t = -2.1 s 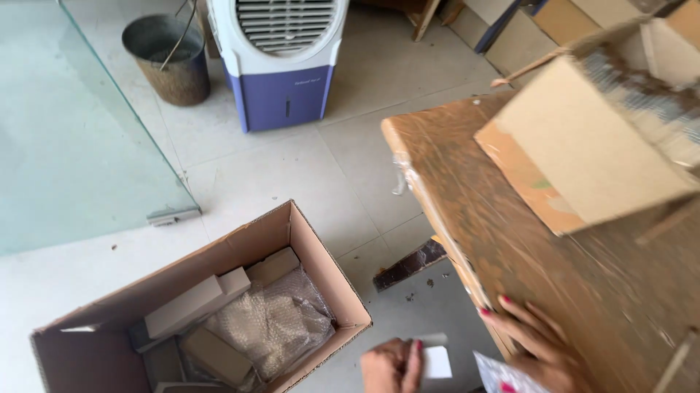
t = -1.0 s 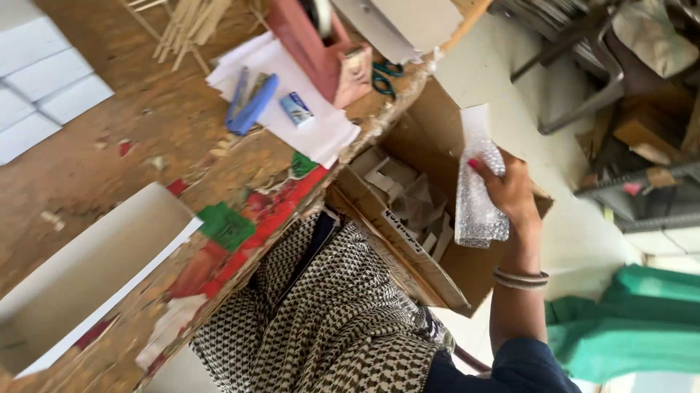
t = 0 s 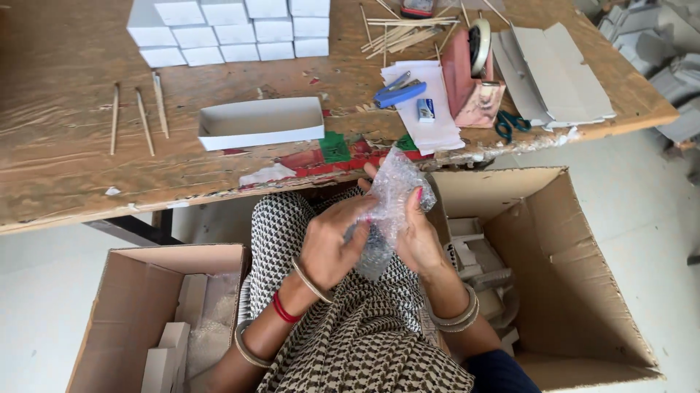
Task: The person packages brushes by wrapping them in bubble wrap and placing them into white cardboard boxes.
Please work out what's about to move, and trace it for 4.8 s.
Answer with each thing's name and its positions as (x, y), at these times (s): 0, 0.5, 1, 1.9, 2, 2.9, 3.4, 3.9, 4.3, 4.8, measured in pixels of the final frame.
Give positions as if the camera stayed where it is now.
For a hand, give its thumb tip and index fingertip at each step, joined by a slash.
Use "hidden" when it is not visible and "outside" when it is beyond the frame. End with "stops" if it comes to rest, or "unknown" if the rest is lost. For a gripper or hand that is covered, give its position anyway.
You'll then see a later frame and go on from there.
bubble wrap sheet: (388, 210) (359, 264) (305, 210) (280, 160) (277, 153) (274, 103) (265, 115) stops
white paper slip: (424, 107) (424, 107) (424, 107) (424, 107) (424, 107) (424, 107) (424, 107) (430, 116) (405, 83) (265, 89)
small blue staple box: (425, 109) (425, 109) (425, 109) (425, 109) (425, 109) (425, 109) (425, 109) (424, 85) (419, 88) (419, 88)
left hand: (368, 230)/(371, 196) (334, 229)/(345, 216) (264, 213)/(260, 181) (249, 122)/(254, 118) (235, 119)/(247, 112) (264, 132)/(271, 110) (369, 144)/(370, 138) (415, 132)/(427, 114) (400, 79)/(399, 67) (204, 92)/(193, 88)
right hand: (424, 189)/(387, 160) (333, 217)/(310, 216) (329, 183)/(331, 157) (317, 110)/(305, 120) (309, 114)/(300, 120) (359, 201)/(352, 216) (419, 117)/(420, 113) (440, 91)/(441, 97) (421, 60)/(421, 68) (314, 72)/(325, 66)

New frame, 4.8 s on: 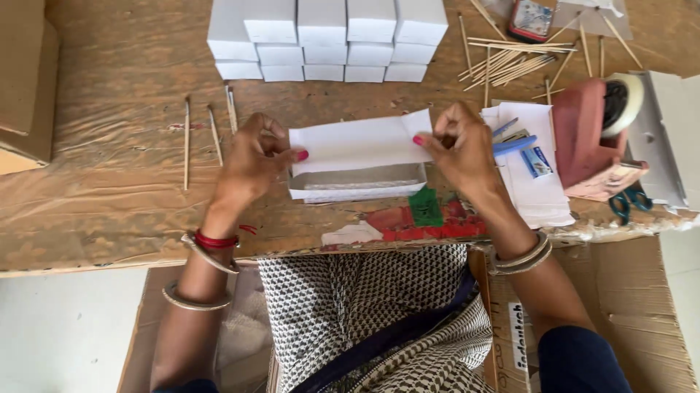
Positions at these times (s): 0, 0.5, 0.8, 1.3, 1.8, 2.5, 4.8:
white paper slip: (361, 143) (359, 169) (383, 169) (379, 170) (367, 170) stops
small blue staple box: (536, 162) (536, 162) (536, 162) (525, 147) (384, 178) stops
blue stapler: (512, 139) (512, 139) (512, 139) (512, 139) (519, 144) (481, 145) hidden
left hand: (298, 147)/(286, 140) (303, 167)/(302, 162) (352, 175)/(363, 166) (346, 173)/(359, 165) (351, 189)/(355, 155) (322, 152)/(338, 145) unknown
right hand: (424, 133)/(439, 129) (407, 170)/(401, 170) (419, 166)/(414, 164) (529, 153)/(538, 129) (465, 157)/(458, 124) (454, 162)/(445, 117) unknown

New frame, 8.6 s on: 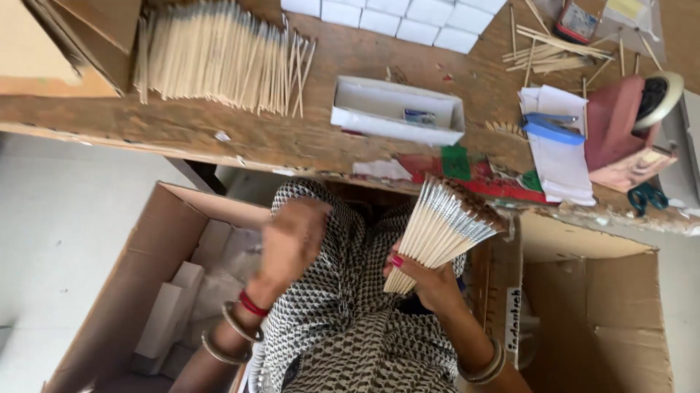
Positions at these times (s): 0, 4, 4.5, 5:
handful of wooden paintbrushes: (440, 233) (401, 256) (406, 265) (405, 262)
left hand: (306, 220)/(320, 202) (367, 250)/(365, 264) (372, 243)/(378, 257) (376, 241)/(378, 250)
right hand: (402, 259)/(399, 244) (383, 273)/(386, 264) (382, 283)/(380, 278) (382, 281)/(383, 269)

